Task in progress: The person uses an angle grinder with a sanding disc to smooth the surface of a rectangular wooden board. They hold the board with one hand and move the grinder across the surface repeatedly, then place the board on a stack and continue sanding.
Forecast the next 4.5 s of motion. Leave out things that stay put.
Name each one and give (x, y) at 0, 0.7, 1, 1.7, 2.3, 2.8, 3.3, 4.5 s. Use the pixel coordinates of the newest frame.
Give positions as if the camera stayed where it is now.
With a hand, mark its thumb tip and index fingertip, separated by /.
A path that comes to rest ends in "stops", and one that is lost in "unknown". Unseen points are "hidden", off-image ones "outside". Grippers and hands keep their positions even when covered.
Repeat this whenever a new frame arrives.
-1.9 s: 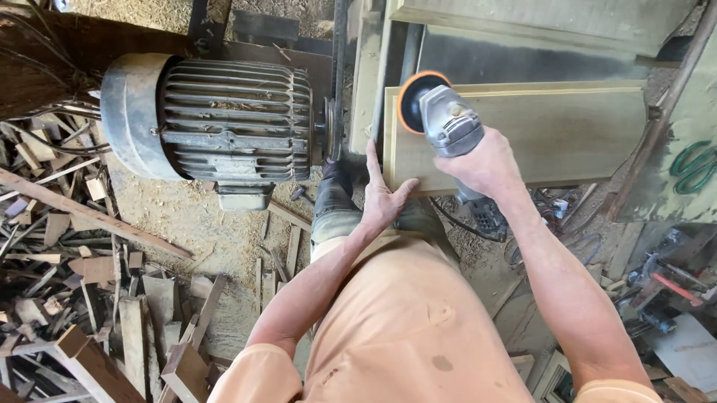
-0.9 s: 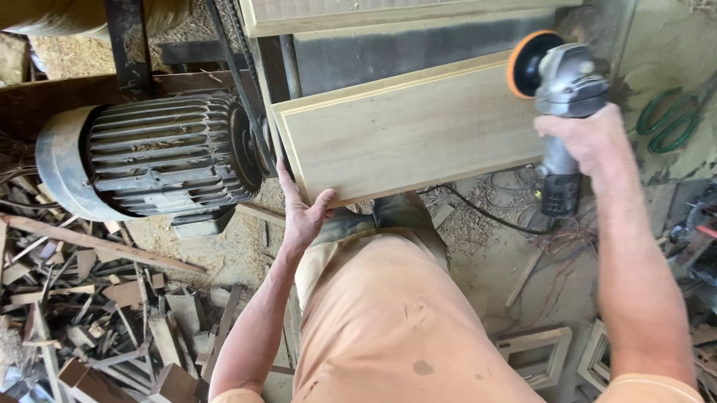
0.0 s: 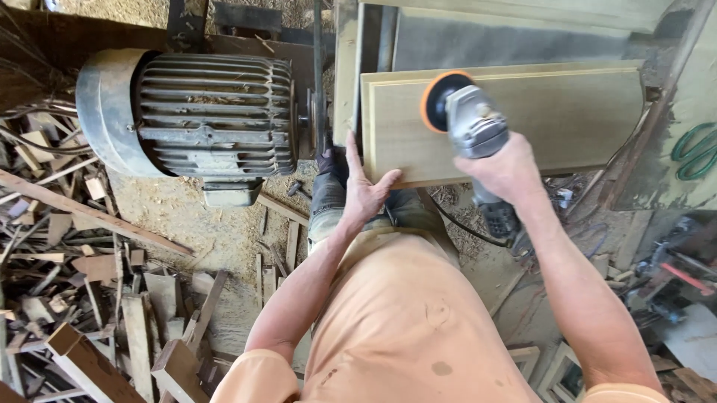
angle grinder with orange sanding disc: (482, 140) (477, 148) (586, 139) (613, 154) (452, 160) (430, 166) (516, 156) (632, 157)
wooden board with arched end: (504, 123) (503, 123) (504, 120) (506, 116) (495, 123) (494, 124) (502, 119) (520, 113)
left hand: (400, 167)/(345, 125) (398, 169)/(344, 122) (402, 171)/(353, 128) (401, 171)/(349, 129) (381, 178)/(337, 124) (374, 185)/(340, 129) (340, 134)/(335, 104) (444, 62)/(419, 63)
right hand: (453, 166)/(472, 151) (453, 174)/(470, 163) (556, 160)/(564, 150) (583, 173)/(591, 159) (427, 187)/(449, 169) (406, 191)/(431, 171) (487, 177)/(505, 166) (600, 172)/(609, 162)

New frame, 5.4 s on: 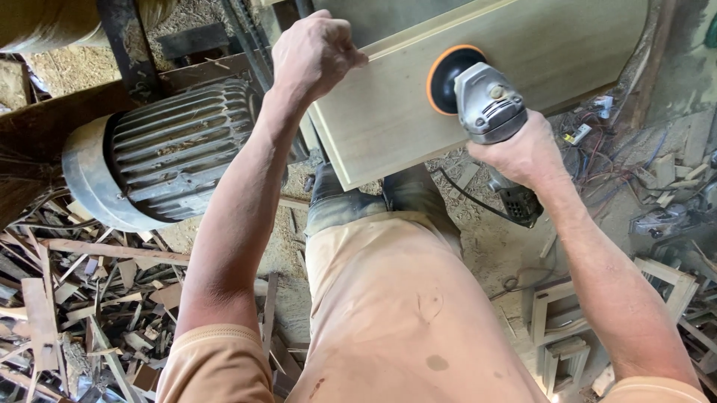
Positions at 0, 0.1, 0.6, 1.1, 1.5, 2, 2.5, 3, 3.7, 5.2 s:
angle grinder with orange sanding disc: (494, 120) (480, 124) (402, 171) (412, 178) (544, 133) (652, 93) (632, 107) (582, 127) (524, 147) (384, 199)
wooden board with arched end: (476, 67) (474, 69) (468, 79) (473, 83) (479, 83) (496, 72) (495, 73) (490, 76) (477, 83) (472, 94)
left hand: (370, 59)/(338, 60) (358, 58)/(333, 61) (369, 61)/(350, 64) (363, 53)/(336, 64) (368, 53)/(350, 64) (379, 51)/(359, 62) (380, 50)/(360, 60) (376, 51)/(354, 65) (369, 52)/(350, 67) (372, 55)/(344, 62)
right hand: (470, 147)/(486, 145) (458, 151)/(477, 150) (389, 198)/(409, 170) (402, 204)/(422, 181) (516, 157)/(528, 146) (616, 121)/(626, 110) (596, 130)/(611, 124) (551, 148)/(562, 140) (494, 168)/(509, 166) (369, 226)/(406, 199)

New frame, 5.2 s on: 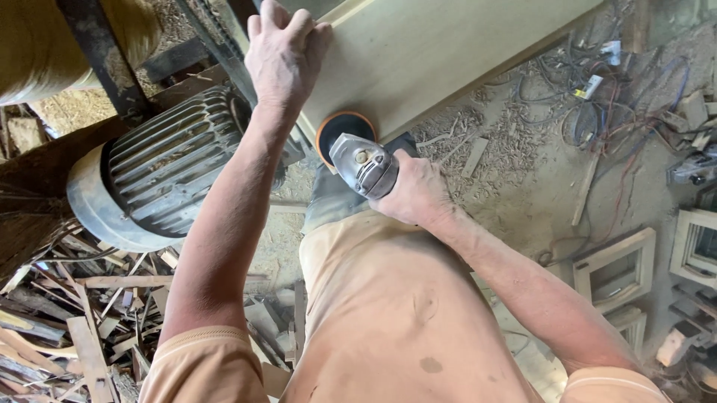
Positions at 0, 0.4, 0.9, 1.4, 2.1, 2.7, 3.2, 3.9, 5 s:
angle grinder with orange sanding disc: (372, 174) (471, 107) (607, 35) (427, 137) (462, 104) outside (535, 45) (372, 136) (591, 30)
wooden board with arched end: (443, 45) (444, 40) (444, 34) (437, 43) (450, 32) outside (457, 16) (443, 27) (455, 11)
left hand: (328, 23)/(302, 36) (324, 18)/(303, 40) (326, 23)/(311, 37) (327, 25)/(301, 40) (327, 19)/(303, 42) (322, 19)/(316, 32) (326, 19)/(311, 35) (327, 28)/(297, 34) (329, 17)/(306, 36)
right hand: (361, 203)/(395, 170) (448, 133)/(476, 120) (577, 65)/(585, 49) (413, 165)/(434, 142) (446, 139)/(466, 126) (619, 22)/(625, 5) (509, 77)/(521, 60) (358, 166)/(395, 132) (559, 70)/(570, 47)

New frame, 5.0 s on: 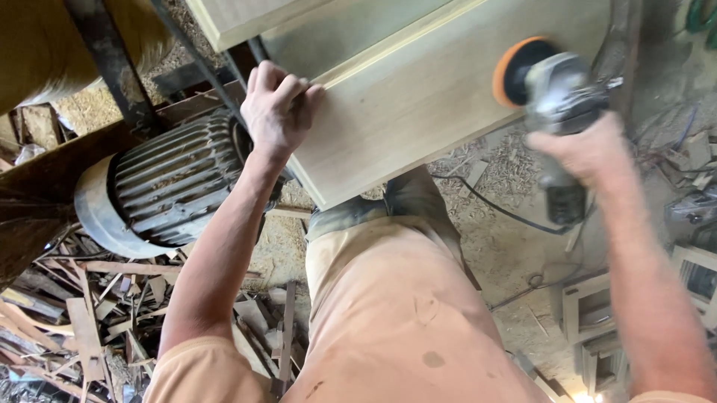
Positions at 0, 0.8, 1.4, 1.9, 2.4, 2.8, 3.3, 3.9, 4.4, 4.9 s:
angle grinder with orange sanding disc: (565, 112) (470, 173) (592, 99) (361, 178) (396, 147) (590, 63) (639, 38) (451, 97) (318, 156) (451, 79)
wooden board with arched end: (437, 90) (430, 98) (447, 87) (429, 96) (418, 93) (423, 83) (425, 80) (415, 90) (407, 99) (410, 98)
left hand: (322, 83)/(301, 95) (320, 87)/(296, 94) (323, 85)/(301, 97) (236, 173)/(245, 166) (335, 195)/(331, 202) (336, 198)/(328, 205) (335, 195)/(329, 204) (332, 196)/(327, 196) stops
right hand: (533, 145)/(547, 123) (453, 206)/(466, 192) (557, 130)/(571, 109) (358, 207)/(381, 179) (388, 178)/(412, 151) (554, 100)/(564, 77) (595, 63)/(606, 38) (434, 136)/(443, 122) (311, 192)/(334, 161) (415, 125)/(439, 109)

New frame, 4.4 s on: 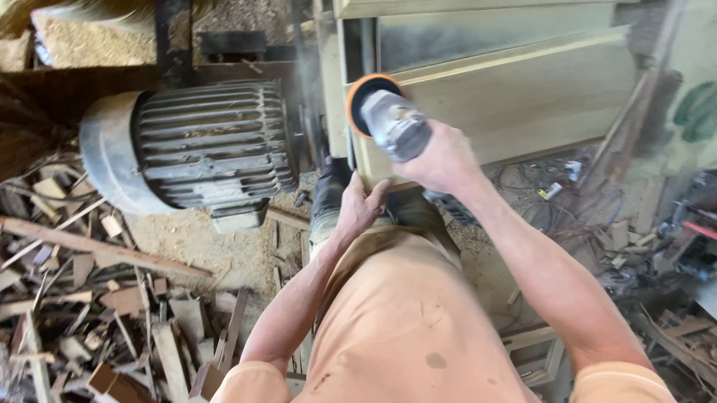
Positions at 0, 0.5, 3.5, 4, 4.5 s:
angle grinder with orange sanding disc: (403, 134) (549, 95) hidden outside (543, 193)
wooden board with arched end: (470, 6) (470, 6) (470, 6) outside (463, 97)
right hand: (390, 165)/(412, 144) (507, 125)/(525, 118) unknown

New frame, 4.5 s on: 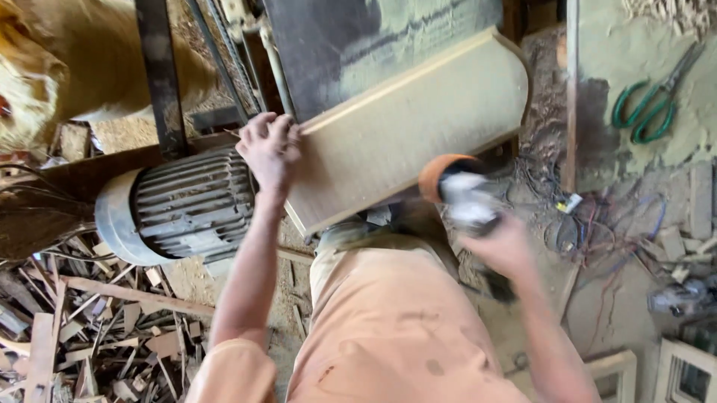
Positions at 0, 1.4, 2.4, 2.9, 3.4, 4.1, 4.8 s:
angle grinder with orange sanding disc: (475, 213) (388, 200) (513, 69) (366, 132) (460, 78) (539, 71) (458, 102)
wooden board with arched end: (398, 132) (395, 130) (396, 126) (383, 127) (383, 132) (390, 126) (379, 130)
left hand: (300, 132)/(294, 120) (295, 128)/(285, 119) (296, 127)/(291, 132) (257, 134)/(266, 122) (290, 147)/(263, 132) stops
right hand: (458, 249)/(478, 223) (389, 220)/(409, 202) (493, 99)/(499, 90) (359, 162)/(379, 145) (426, 109)/(449, 102) (515, 98)/(522, 91) (438, 127)/(457, 116)

